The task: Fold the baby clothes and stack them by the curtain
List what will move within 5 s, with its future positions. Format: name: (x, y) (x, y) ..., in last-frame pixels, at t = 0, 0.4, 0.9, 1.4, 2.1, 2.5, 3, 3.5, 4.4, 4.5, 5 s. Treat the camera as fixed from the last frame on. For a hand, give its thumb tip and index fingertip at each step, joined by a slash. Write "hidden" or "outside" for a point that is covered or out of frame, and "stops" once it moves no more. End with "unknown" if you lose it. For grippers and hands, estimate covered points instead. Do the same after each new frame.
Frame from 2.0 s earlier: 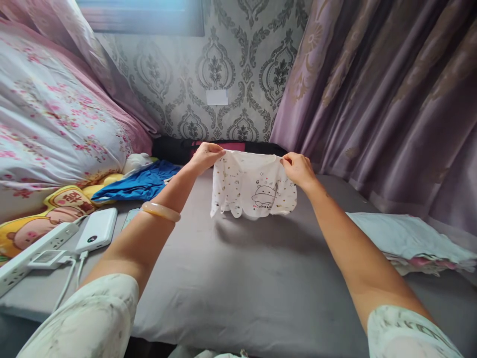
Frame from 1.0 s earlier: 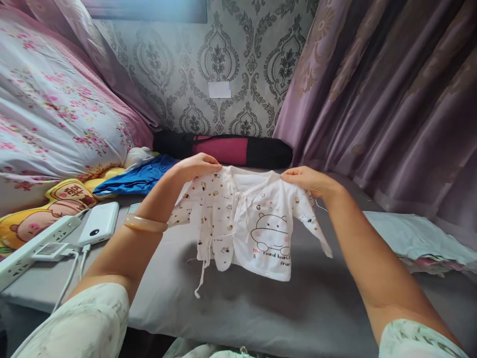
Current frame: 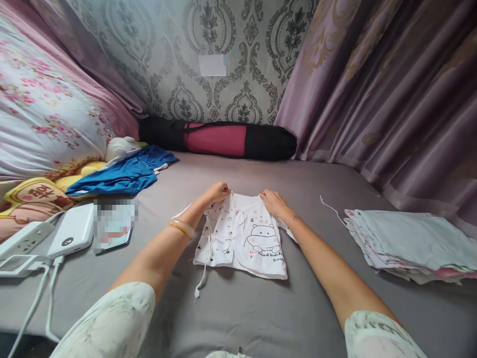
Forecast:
white printed baby shirt: (243, 234) (244, 215) (244, 207) stops
left hand: (229, 191)/(228, 194) (230, 181)/(228, 183) (233, 176)/(230, 178) (254, 187)/(254, 184) (256, 197)/(259, 194) (256, 197)/(260, 194) (256, 197)/(259, 194) (250, 200)/(259, 195) (247, 200)/(254, 195) (248, 200)/(254, 195) (248, 194)/(254, 188)
right hand: (262, 195)/(262, 198) (260, 186)/(262, 187) (260, 180)/(261, 181) (288, 185)/(287, 191) (298, 213)/(302, 216) (304, 205)/(305, 205) (308, 198)/(308, 193) (302, 195)/(297, 191) (266, 188)/(269, 184) (260, 187)/(263, 181) (255, 189)/(259, 182)

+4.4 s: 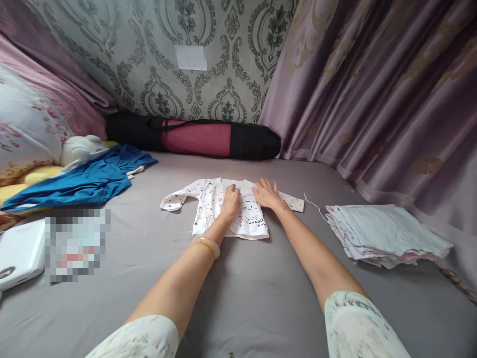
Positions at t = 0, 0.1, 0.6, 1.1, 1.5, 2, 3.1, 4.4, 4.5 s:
left hand: (234, 202)/(241, 196) (235, 201)/(241, 196) (235, 196)/(240, 189) (180, 195)/(177, 186) (174, 200)/(171, 196) (174, 203)/(173, 201) unknown
right hand: (253, 189)/(255, 184) (247, 188)/(249, 181) (242, 190)/(246, 183) (224, 190)/(225, 189) (230, 190)/(228, 185) (202, 188)/(208, 181) (202, 189)/(206, 180) stops

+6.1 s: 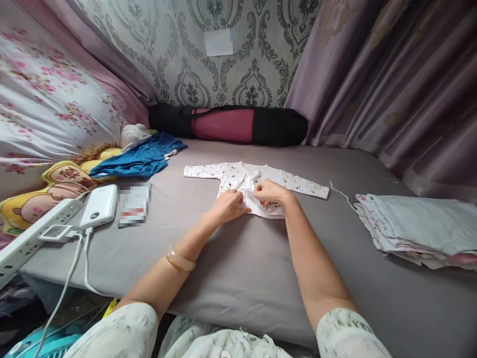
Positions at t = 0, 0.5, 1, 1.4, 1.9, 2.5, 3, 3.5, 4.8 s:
left hand: (249, 210)/(242, 204) (246, 200)/(244, 203) (255, 213)/(256, 211) (242, 193)/(242, 199) (255, 178)/(250, 179) (249, 176)/(247, 174) (247, 184)/(247, 174) (245, 184)/(247, 180) (274, 208)/(277, 205)
right hand: (254, 200)/(257, 199) (255, 194)/(256, 192) (252, 198)/(251, 198) (249, 206)/(248, 207) (250, 208)/(250, 208) (252, 210)/(248, 211) (246, 205)/(243, 204) (258, 188)/(261, 194) (285, 188)/(279, 186)

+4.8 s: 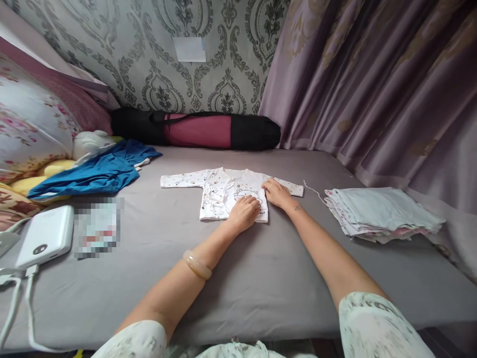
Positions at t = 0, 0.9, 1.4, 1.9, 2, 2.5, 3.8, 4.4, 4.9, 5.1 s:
left hand: (259, 210)/(261, 207) (235, 202)/(230, 193) (208, 200)/(201, 205) (205, 208)/(197, 213) (204, 206)/(199, 206) (222, 207)/(217, 195) (227, 208)/(227, 203) (223, 208)/(226, 205) (206, 198)/(213, 191) (190, 198)/(197, 188)
right hand: (266, 190)/(260, 188) (240, 195)/(245, 185) (230, 191)/(234, 181) (225, 193)/(230, 182) (224, 193)/(229, 183) (211, 181)/(211, 172) (241, 175)/(248, 169) (237, 198)/(237, 187) (229, 218)/(229, 204) (221, 212)/(224, 196)

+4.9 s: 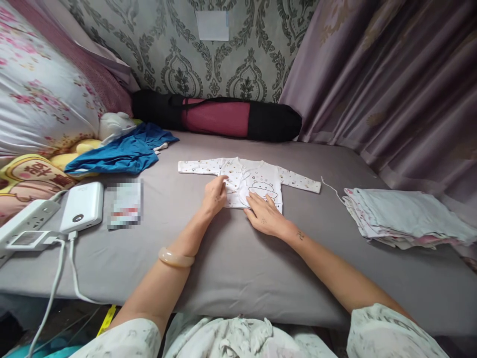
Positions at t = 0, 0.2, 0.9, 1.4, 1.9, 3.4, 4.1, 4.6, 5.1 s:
left hand: (222, 186)/(229, 180) (207, 185)/(213, 176) (207, 186)/(214, 181) (223, 188)/(227, 182) (246, 190)/(244, 190) (282, 182)/(279, 170) (275, 177)/(274, 167) (254, 161)/(251, 158) (249, 168)/(253, 161)
right hand: (244, 207)/(244, 194) (237, 201)/(239, 186) (230, 196)/(234, 184) (241, 187)/(246, 177) (263, 172)/(262, 166) (315, 162)/(320, 162) (282, 154)/(287, 154) (268, 159)/(267, 158) (290, 160)/(285, 158)

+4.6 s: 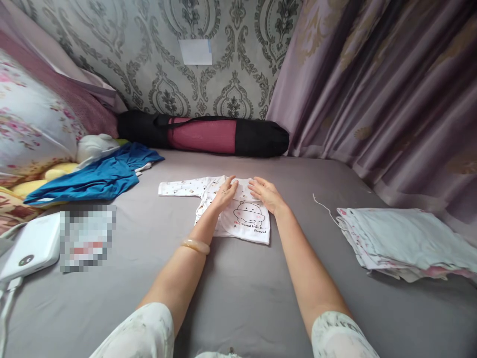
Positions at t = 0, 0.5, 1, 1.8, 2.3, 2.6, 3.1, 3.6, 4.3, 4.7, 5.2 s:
left hand: (238, 182)/(237, 177) (234, 188)/(239, 180) (231, 191)/(237, 181) (226, 184)/(224, 179) (205, 183)/(203, 180) (198, 182)/(197, 179) (189, 182)/(188, 180) (176, 183)/(171, 182) (170, 189)/(163, 188) unknown
right hand: (253, 179)/(252, 177) (277, 179)/(273, 175) (257, 193)/(261, 185) (251, 190)/(258, 181) (249, 189)/(257, 183) (239, 190)/(245, 182) (226, 193)/(231, 182) (223, 190)/(227, 187) (205, 185)/(206, 184) (204, 187)/(206, 184) (196, 191)/(205, 179)

